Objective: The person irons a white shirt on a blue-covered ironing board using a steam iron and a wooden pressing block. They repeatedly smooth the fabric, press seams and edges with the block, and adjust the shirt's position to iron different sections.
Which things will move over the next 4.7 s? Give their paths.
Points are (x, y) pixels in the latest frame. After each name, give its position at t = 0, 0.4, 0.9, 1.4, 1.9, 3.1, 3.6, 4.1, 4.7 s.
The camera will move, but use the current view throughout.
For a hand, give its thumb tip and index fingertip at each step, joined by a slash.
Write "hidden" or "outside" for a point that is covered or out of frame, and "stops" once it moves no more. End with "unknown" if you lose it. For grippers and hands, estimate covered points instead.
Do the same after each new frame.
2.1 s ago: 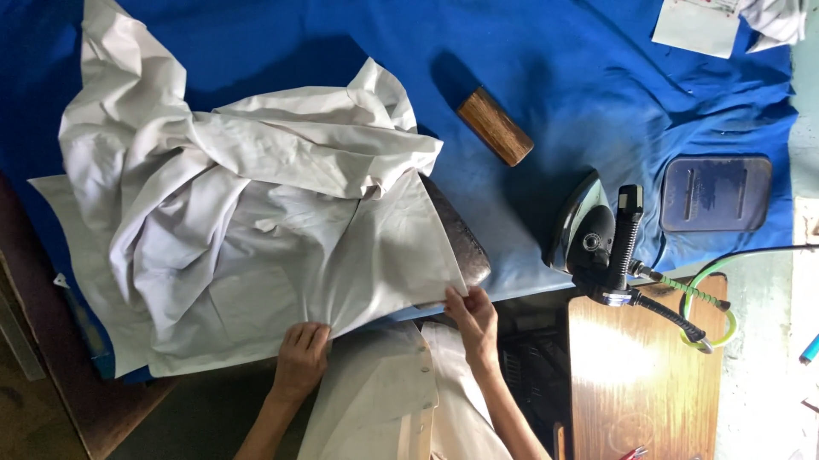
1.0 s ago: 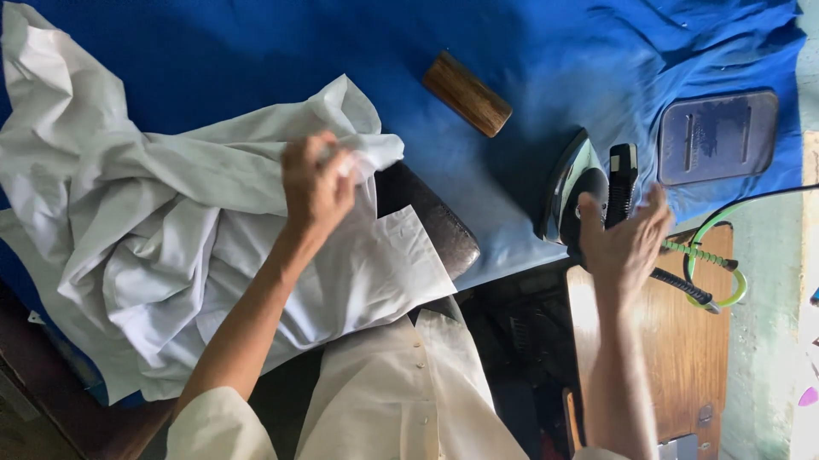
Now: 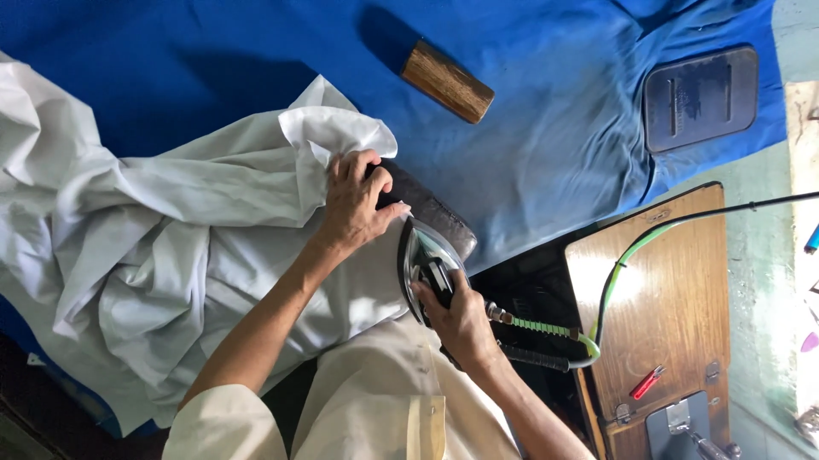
steam iron: (433, 275) (427, 241) (412, 219) (404, 220) (402, 213) (405, 221) stops
wooden pressing block: (448, 82) (448, 82) (451, 86) (456, 87) (456, 81) (201, 242) (253, 303) (257, 301) (264, 288)
left hand: (406, 207)/(381, 190) (385, 129)/(377, 133) (448, 124)/(478, 75) (447, 113)/(485, 73) (449, 103)/(482, 61) (193, 255)/(199, 226) (241, 308)/(247, 281) (246, 308)/(248, 279) (251, 295)/(250, 257)
right hand: (412, 288)/(438, 285) (398, 239)/(425, 245) (395, 194)/(419, 222) (381, 201)/(399, 215) (381, 189)/(404, 213) (386, 169)/(415, 197) (385, 232)/(445, 179) (378, 252)/(438, 174) (384, 215)/(422, 221)

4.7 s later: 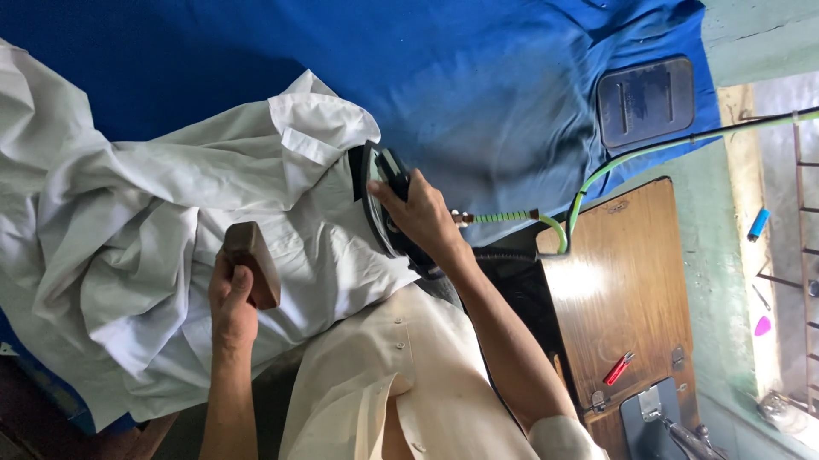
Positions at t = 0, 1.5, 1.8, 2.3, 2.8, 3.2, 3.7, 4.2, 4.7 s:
steam iron: (390, 204) (424, 277) (429, 277) (436, 276) (561, 268) (634, 177) (659, 129) (661, 115) (661, 115)
wooden pressing block: (252, 264) (379, 212) (377, 200) (375, 199) (412, 250) (381, 190) (443, 123) (432, 61) (432, 61)
left hand: (241, 265)/(239, 234) (383, 239)/(413, 212) (379, 230)/(410, 202) (381, 229)/(414, 203) (414, 269)/(448, 259) (381, 204)/(425, 198) (444, 143)/(476, 123) (267, 222)/(258, 206) (269, 301)/(263, 308)
right hand: (369, 188)/(404, 200) (423, 277)/(437, 286) (437, 275)/(446, 287) (445, 273)/(455, 285) (590, 236)/(579, 263) (679, 131)/(659, 166) (711, 76)/(699, 100) (513, 144)/(514, 138) (377, 133)/(378, 126)

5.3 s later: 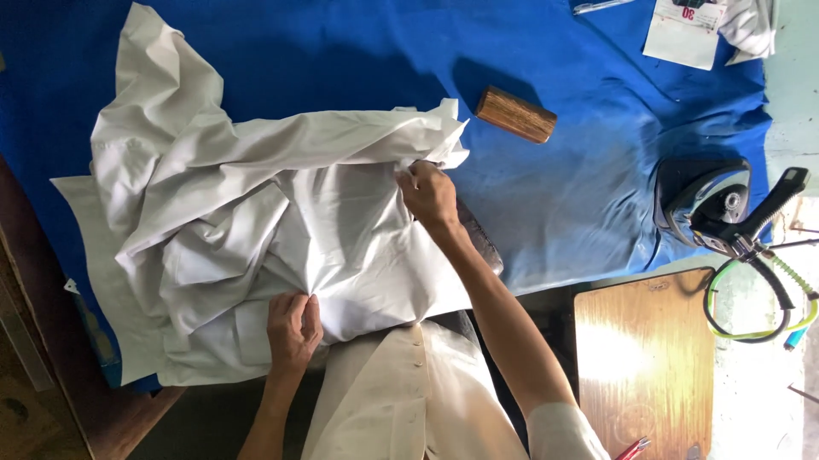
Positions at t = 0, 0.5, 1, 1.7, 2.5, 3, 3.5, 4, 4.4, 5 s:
steam iron: (717, 207) (717, 207) (717, 207) (717, 207) (717, 207) (723, 201) (507, 259) (446, 238) (458, 233) (473, 234)
left hand: (311, 298)/(310, 305) (306, 309)/(304, 321) (322, 322)/(316, 337) (380, 281)/(373, 262) (396, 254)/(390, 236) (365, 282)/(356, 266) (399, 249)/(391, 223) (395, 238)/(387, 214) stops
right hand: (402, 177)/(411, 177) (472, 243)/(491, 237) (475, 305)/(490, 300) (427, 244)/(433, 214) (760, 179)/outside (796, 162)/(773, 190) (514, 255)/(531, 260) (430, 229)/(455, 245) (448, 207)/(467, 233) (471, 204)/(483, 232)

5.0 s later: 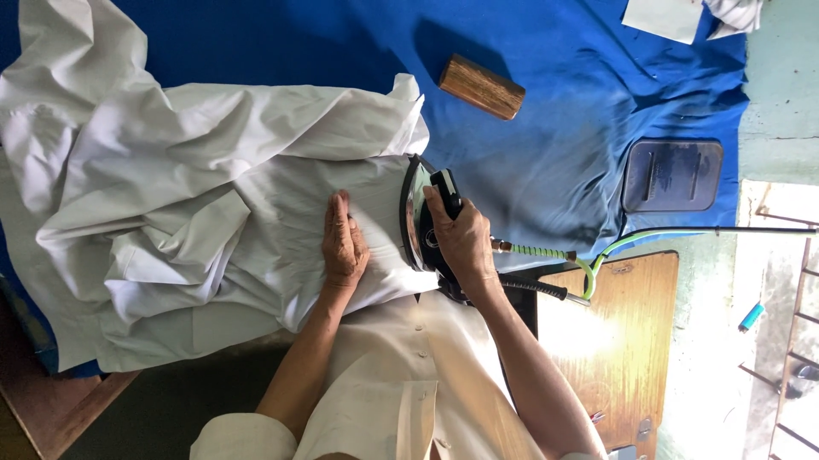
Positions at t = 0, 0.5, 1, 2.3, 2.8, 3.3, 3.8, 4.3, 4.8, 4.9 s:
steam iron: (431, 220) (417, 231) (424, 224) (420, 233) (417, 226) (415, 238) (438, 235) (456, 241) (466, 244) (470, 245)
wooden pressing block: (482, 87) (482, 87) (482, 87) (482, 87) (482, 87) (482, 88) (367, 183) (364, 249) stops
left hand: (352, 221)/(341, 196) (353, 221)/(343, 196) (353, 222)/(342, 196) (334, 189)/(329, 164) (483, 112)/(511, 57) (493, 113)/(532, 72) (412, 197)/(414, 155) (396, 258)/(399, 230) stops
right hand: (424, 189)/(440, 219) (392, 230)/(422, 241) (408, 207)/(435, 229) (402, 252)/(430, 249) (383, 257)/(415, 238) (395, 275)/(432, 263) (419, 267)/(443, 256) (443, 247)/(469, 255) (454, 245)/(482, 258) (463, 246)/(488, 260)

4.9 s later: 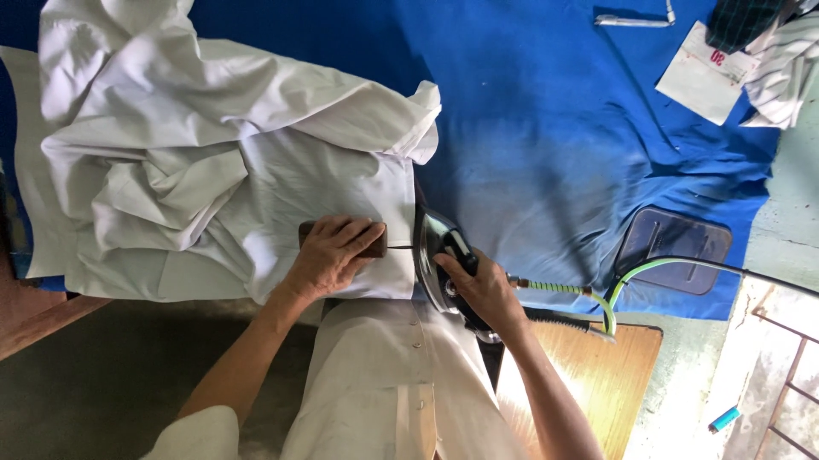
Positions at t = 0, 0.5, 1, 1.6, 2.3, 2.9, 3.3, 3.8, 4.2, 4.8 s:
white shirt: (224, 156) (224, 156) (224, 156) (217, 150) (194, 154) (209, 151) (222, 149) (222, 153) (214, 157) (193, 137)
steam iron: (448, 262) (569, 311) (587, 273) (590, 271) (590, 271) (590, 271) (590, 271) (588, 269) (519, 301) (390, 261)
wooden pressing block: (343, 239) (399, 253) (522, 166) stops
left hand: (375, 257)/(384, 231) (426, 251)/(435, 218) (519, 187)/(545, 165) (195, 214)/(191, 214) (376, 155)/(378, 135) (388, 228)/(393, 219) (390, 132)/(392, 106) (383, 193)/(391, 173) (381, 174)/(383, 166) (399, 166)/(388, 149)
right hand: (439, 259)/(461, 281) (578, 285)/(573, 317) (616, 255)/(632, 271) (392, 304)/(397, 311) (356, 269)/(386, 244) (357, 287)/(389, 258) (365, 295)/(396, 262) (622, 248)/(622, 285) (524, 297)/(532, 314) (363, 259)/(389, 270)

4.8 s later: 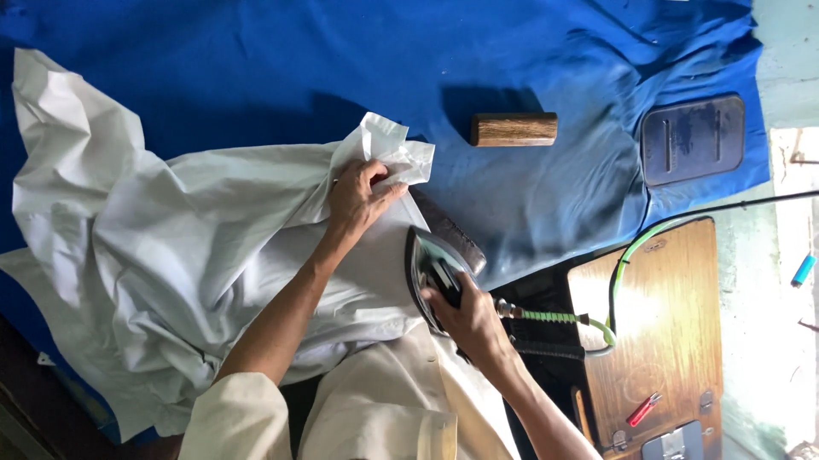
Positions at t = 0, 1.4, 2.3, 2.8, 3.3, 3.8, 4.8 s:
white shirt: (211, 256) (217, 262) (217, 257) (221, 266) (222, 261) (225, 266) (243, 256)
steam iron: (439, 279) (435, 251) (438, 245) (462, 295) (439, 245) (444, 255) (445, 245)
left hand: (406, 187)/(386, 176) (400, 175)/(387, 179) (401, 175)/(389, 182) (401, 176)/(388, 183) (399, 174)/(386, 179) (399, 175)/(387, 181) (519, 139)/(518, 104)
right hand: (419, 292)/(444, 289) (414, 255)/(438, 261) (416, 237)/(438, 254) (445, 304)/(464, 310) (423, 245)/(445, 253) (423, 252)/(444, 256) (423, 240)/(439, 239)

